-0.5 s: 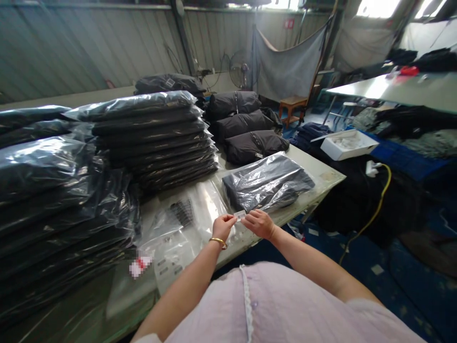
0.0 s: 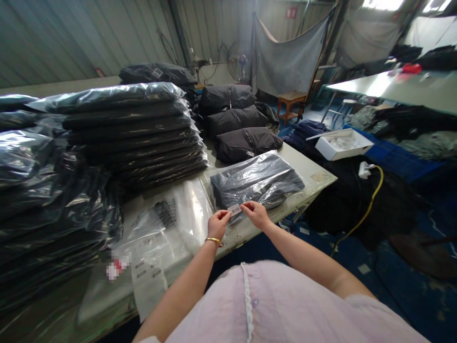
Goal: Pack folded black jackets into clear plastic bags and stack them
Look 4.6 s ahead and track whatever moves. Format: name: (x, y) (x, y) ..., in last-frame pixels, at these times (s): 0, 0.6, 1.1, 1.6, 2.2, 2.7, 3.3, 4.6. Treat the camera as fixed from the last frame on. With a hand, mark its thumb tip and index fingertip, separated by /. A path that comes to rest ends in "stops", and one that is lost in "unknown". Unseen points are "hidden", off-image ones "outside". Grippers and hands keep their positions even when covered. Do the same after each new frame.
small white barcode sticker: (235, 210) (244, 198) (265, 175) (264, 176) (256, 178) (253, 182) (253, 184) hidden
left hand: (232, 212)/(231, 213) (239, 197)/(239, 199) (246, 189)/(251, 188) (256, 187)/(253, 179) (261, 201)/(260, 184) (261, 201)/(261, 184) (261, 202)/(261, 186) (259, 198)/(255, 179)
right hand: (241, 207)/(242, 209) (248, 194)/(249, 197) (266, 172)/(267, 175) (266, 170)/(268, 173) (260, 170)/(260, 174) (257, 175)/(256, 178) (257, 177)/(257, 180) (258, 188)/(253, 178)

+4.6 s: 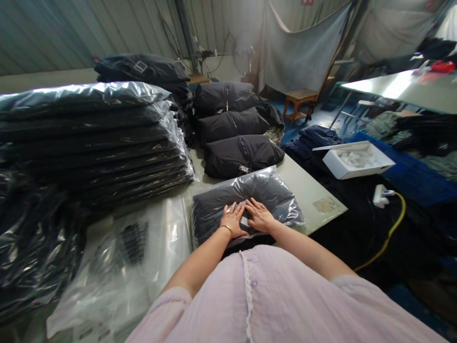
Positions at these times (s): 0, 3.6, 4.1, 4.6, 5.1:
right hand: (249, 222)/(244, 206) (279, 211)/(280, 202) (279, 209)/(281, 201) (279, 210)/(281, 200) (287, 198)/(286, 194)

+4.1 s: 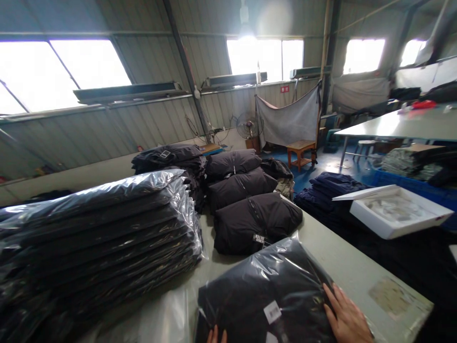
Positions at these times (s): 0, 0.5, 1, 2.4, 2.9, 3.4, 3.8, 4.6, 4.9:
black jacket in clear plastic bag: (268, 297) (268, 297) (279, 316) (286, 325) (266, 283) (267, 310) (268, 313) (269, 324) (270, 324)
right hand: (327, 307)/(324, 287) (327, 308)/(325, 287) (332, 284)/(329, 275) unknown

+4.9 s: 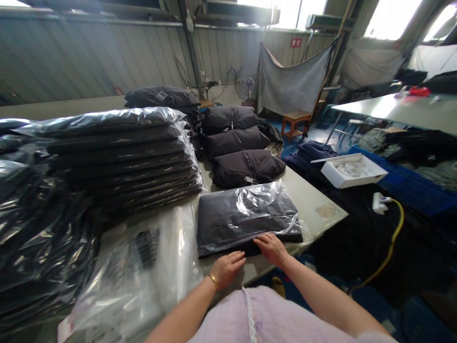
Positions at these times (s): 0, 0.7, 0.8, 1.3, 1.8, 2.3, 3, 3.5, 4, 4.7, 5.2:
left hand: (237, 268)/(247, 261) (243, 271)/(249, 257) (243, 270)/(249, 257) (241, 281)/(247, 264) (242, 246)/(248, 236) (242, 240)/(246, 240) (245, 246)/(244, 243) (249, 242)/(248, 243) (271, 240)/(267, 235) (274, 233)/(275, 235) (280, 247)/(276, 235)
right hand: (260, 248)/(253, 242) (255, 246)/(251, 240) (256, 251)/(251, 243) (255, 244)/(251, 236) (255, 244)/(250, 232) (255, 243)/(250, 232) (291, 224)/(290, 217) (313, 228)/(312, 229) (313, 228)/(312, 229) (313, 228)/(312, 229) (295, 244)/(292, 240)

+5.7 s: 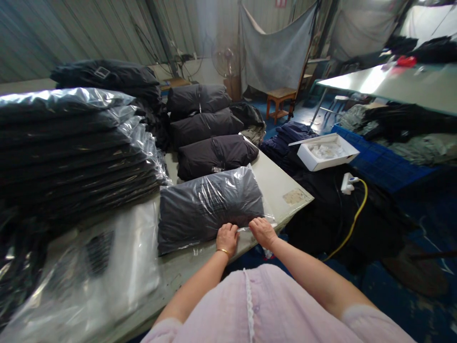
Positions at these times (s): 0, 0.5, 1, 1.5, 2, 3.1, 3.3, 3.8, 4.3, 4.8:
left hand: (238, 233)/(237, 231) (235, 230)/(234, 232) (232, 229)/(233, 232) (236, 227)/(235, 233) (235, 223)/(235, 230) unknown
right hand: (250, 229)/(251, 229) (270, 223)/(265, 223) (271, 220)/(271, 222) (271, 214)/(273, 217) (282, 206)/(280, 205) (263, 216)/(259, 212) (262, 224)/(263, 225) (259, 234)/(260, 233) stops

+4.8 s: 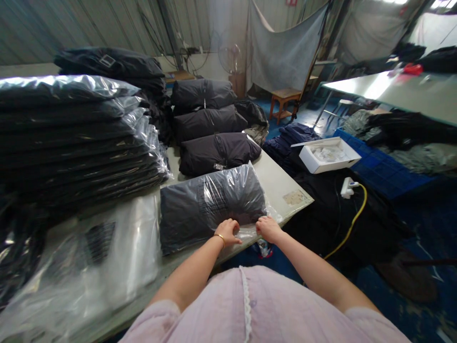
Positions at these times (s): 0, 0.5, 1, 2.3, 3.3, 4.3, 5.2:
left hand: (241, 245)/(238, 231) (240, 241)/(238, 231) (238, 238)/(240, 231) (234, 226)/(236, 227) (233, 225)/(234, 227) (232, 221)/(232, 222) (232, 223)/(232, 224)
right hand: (258, 232)/(259, 231) (260, 236)/(260, 237) (272, 259)/(272, 263) (280, 230)/(273, 217) (275, 211)/(276, 214) (266, 221)/(267, 209) (264, 228)/(266, 216)

